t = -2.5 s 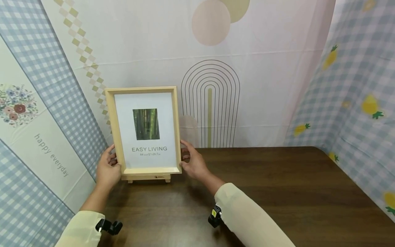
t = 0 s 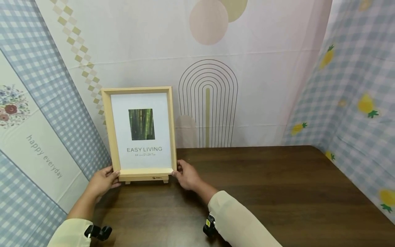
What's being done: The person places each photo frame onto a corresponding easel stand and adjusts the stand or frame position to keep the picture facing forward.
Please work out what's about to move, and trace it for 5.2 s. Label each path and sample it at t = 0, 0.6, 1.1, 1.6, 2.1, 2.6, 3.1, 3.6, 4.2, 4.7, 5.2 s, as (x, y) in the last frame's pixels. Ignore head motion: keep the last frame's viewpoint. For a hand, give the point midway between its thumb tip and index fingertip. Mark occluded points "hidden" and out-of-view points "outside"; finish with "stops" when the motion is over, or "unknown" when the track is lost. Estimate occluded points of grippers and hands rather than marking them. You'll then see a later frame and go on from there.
wooden photo frame with bamboo picture: (142, 132) (143, 132) (145, 132) (145, 133) (147, 133) (150, 133) (153, 134) (155, 134) (158, 135) (160, 135) (164, 135)
small wooden easel stand: (144, 178) (146, 178) (146, 179) (147, 179) (148, 179) (151, 180) (154, 181) (157, 181) (159, 182) (161, 182) (164, 183)
left hand: (120, 168) (122, 168) (122, 168) (122, 168) (124, 168) (126, 168) (129, 169) (132, 169) (133, 170) (136, 170) (139, 170)
right hand: (175, 168) (176, 169) (176, 170) (176, 170) (175, 170) (179, 171) (182, 171) (184, 172) (186, 174) (188, 174) (192, 175)

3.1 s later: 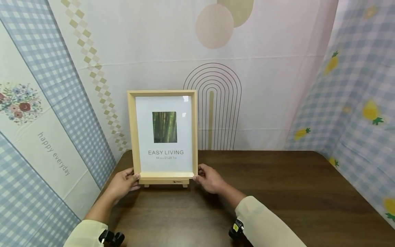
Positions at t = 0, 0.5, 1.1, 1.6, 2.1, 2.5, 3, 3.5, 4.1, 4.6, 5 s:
wooden photo frame with bamboo picture: (165, 135) (167, 135) (170, 136) (173, 137) (176, 137) (178, 137) (180, 137) (182, 137) (186, 137) (189, 138) (191, 139)
small wooden easel stand: (165, 182) (167, 182) (170, 183) (172, 183) (175, 184) (176, 184) (179, 184) (181, 184) (184, 185) (187, 185) (188, 187)
left hand: (140, 171) (143, 171) (145, 172) (148, 172) (151, 172) (153, 172) (154, 172) (157, 173) (160, 173) (162, 174) (164, 175)
right hand: (196, 173) (198, 173) (200, 175) (203, 176) (206, 176) (207, 176) (210, 176) (212, 177) (215, 177) (218, 177) (220, 180)

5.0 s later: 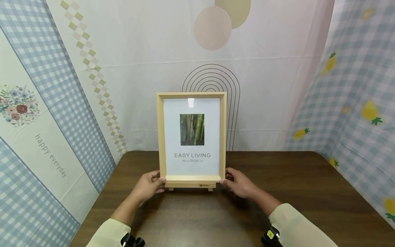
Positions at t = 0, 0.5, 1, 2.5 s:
wooden photo frame with bamboo picture: (192, 138) (195, 139) (197, 138) (206, 138)
small wooden easel stand: (191, 185) (193, 185) (195, 186) (203, 186)
right hand: (222, 177) (224, 178) (226, 178) (234, 178)

